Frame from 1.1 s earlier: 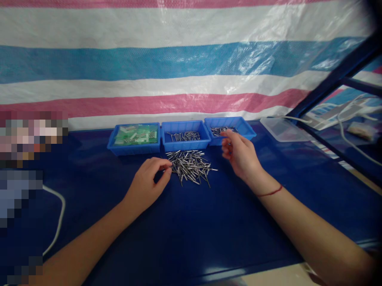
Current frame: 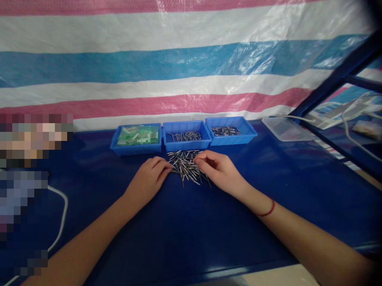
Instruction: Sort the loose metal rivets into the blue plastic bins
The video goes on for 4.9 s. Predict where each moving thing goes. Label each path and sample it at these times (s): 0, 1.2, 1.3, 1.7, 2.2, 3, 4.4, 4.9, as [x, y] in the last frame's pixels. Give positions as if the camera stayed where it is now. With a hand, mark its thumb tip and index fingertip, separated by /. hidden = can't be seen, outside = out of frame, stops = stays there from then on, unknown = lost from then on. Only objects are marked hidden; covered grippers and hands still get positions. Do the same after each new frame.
silver metal rivet: [173, 168] [184, 175] [184, 176] [178, 177] [217, 132] hidden hidden hidden
silver metal rivet: hidden hidden hidden hidden hidden [166, 166] [178, 180] [230, 121]
left hand: [171, 170]/[172, 170] [184, 179]/[185, 179] [185, 180]/[185, 181] [182, 179]/[180, 179] [173, 172]/[174, 166] [163, 169]/[165, 170] [182, 183]/[180, 183] [172, 173]/[173, 169]
right hand: [196, 162]/[195, 166] [190, 176]/[186, 176] [189, 177]/[185, 176] [191, 177]/[185, 177] [217, 141]/[210, 142] [202, 156]/[199, 159] [189, 181]/[183, 183] [227, 131]/[220, 131]

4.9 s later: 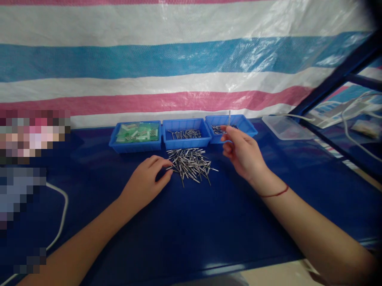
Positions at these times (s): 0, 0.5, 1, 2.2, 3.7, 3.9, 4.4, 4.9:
silver metal rivet: hidden hidden [171, 166] [184, 174] hidden hidden hidden hidden
silver metal rivet: hidden hidden hidden hidden hidden [181, 186] [183, 177] [183, 178]
left hand: [171, 171]/[173, 167] [172, 174]/[172, 172] [166, 165]/[168, 168] [183, 179]/[188, 177] [180, 188]/[187, 187] [178, 186]/[184, 186] [180, 177]/[182, 180] [182, 179]/[182, 180]
right hand: [227, 129]/[220, 129] [194, 163]/[188, 163] [188, 173]/[185, 168] [186, 177]/[186, 177] [218, 134]/[213, 139] [202, 149]/[199, 154] [190, 173]/[183, 170] [185, 180]/[183, 183]

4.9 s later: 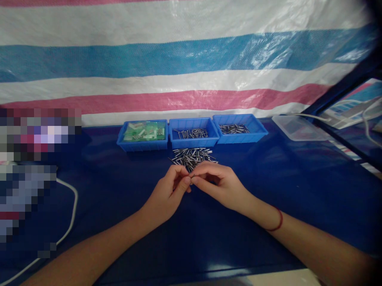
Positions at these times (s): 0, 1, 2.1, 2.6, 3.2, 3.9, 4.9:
silver metal rivet: hidden hidden hidden [180, 167] [189, 174] [193, 174] [232, 126]
left hand: [190, 178]/[189, 179] [195, 183]/[195, 190] [176, 169]/[175, 166] [175, 166]/[175, 168] [188, 171]/[186, 181] [194, 179]/[196, 179] [186, 177]/[180, 154]
right hand: [193, 180]/[191, 182] [194, 178]/[194, 179] [235, 131]/[226, 135] [212, 150]/[206, 159] [197, 172]/[194, 170] [197, 175]/[193, 174] [231, 131]/[223, 135]

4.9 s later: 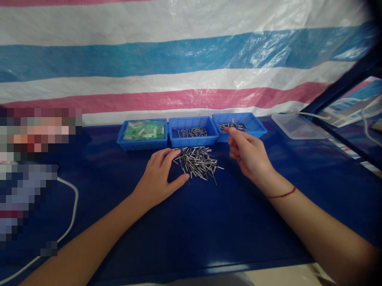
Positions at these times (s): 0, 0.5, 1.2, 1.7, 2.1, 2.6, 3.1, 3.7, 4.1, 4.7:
silver metal rivet: hidden hidden hidden [191, 167] [188, 172] [191, 169] [206, 163] hidden hidden hidden
left hand: [186, 175]/[180, 152] [189, 182]/[184, 158] [188, 178]/[187, 158] [186, 171]/[186, 168] [184, 170]/[186, 170] [186, 172]/[188, 170] [190, 175]/[191, 167] [188, 180]/[191, 180] [184, 176]/[183, 178] [180, 168]/[185, 164]
right hand: [230, 129]/[223, 133] [201, 177]/[200, 156] [201, 164]/[197, 164] [196, 168]/[194, 168] [192, 178]/[190, 181] [195, 173]/[197, 173] [208, 159]/[209, 165] [232, 130]/[232, 127] [210, 152]/[207, 148] [195, 177]/[189, 167]

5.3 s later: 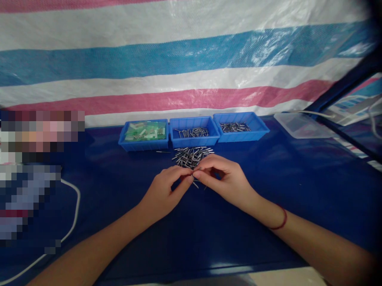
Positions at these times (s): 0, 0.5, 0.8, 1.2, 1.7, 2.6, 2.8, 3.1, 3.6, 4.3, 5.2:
silver metal rivet: hidden hidden hidden hidden hidden [190, 174] [191, 173] [191, 173] [186, 173] [230, 122] hidden
left hand: [193, 179]/[196, 178] [194, 182]/[198, 183] [193, 179]/[193, 179] [189, 178]/[189, 172] [183, 181]/[184, 176] [188, 174]/[189, 178] [188, 175]/[190, 175] [191, 177]/[192, 178] [189, 176]/[188, 176] [189, 179]/[193, 180] [187, 177]/[187, 177]
right hand: [196, 175]/[198, 177] [196, 178]/[197, 178] [197, 179]/[194, 177] [197, 174]/[193, 176] [240, 126]/[231, 128] [194, 177]/[191, 178] [196, 176]/[193, 176] [197, 175]/[193, 175] [198, 174]/[195, 175] [228, 131]/[222, 138] [195, 180]/[195, 181]

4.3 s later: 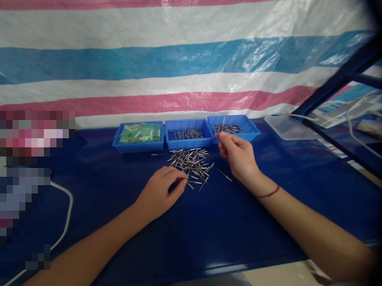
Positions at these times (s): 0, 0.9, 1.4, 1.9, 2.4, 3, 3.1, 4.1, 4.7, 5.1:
silver metal rivet: hidden [186, 180] [184, 172] [185, 172] [186, 170] [211, 134] hidden hidden hidden hidden
silver metal rivet: hidden hidden hidden hidden hidden hidden hidden [183, 170] [186, 174] [192, 174]
left hand: [184, 181]/[188, 182] [182, 179]/[182, 179] [183, 176]/[183, 171] [180, 175]/[181, 175] [180, 174]/[181, 173] [178, 179]/[181, 178] [176, 183]/[179, 180] [179, 174]/[177, 164] [180, 176]/[183, 174] [180, 176]/[184, 175]
right hand: [221, 133]/[216, 140] [190, 182]/[190, 183] [190, 176]/[187, 177] [189, 178]/[185, 178] [192, 175]/[191, 176] [221, 133]/[216, 142] [235, 124]/[226, 130] [189, 174]/[191, 181] [188, 179]/[186, 183] [192, 178]/[190, 181]

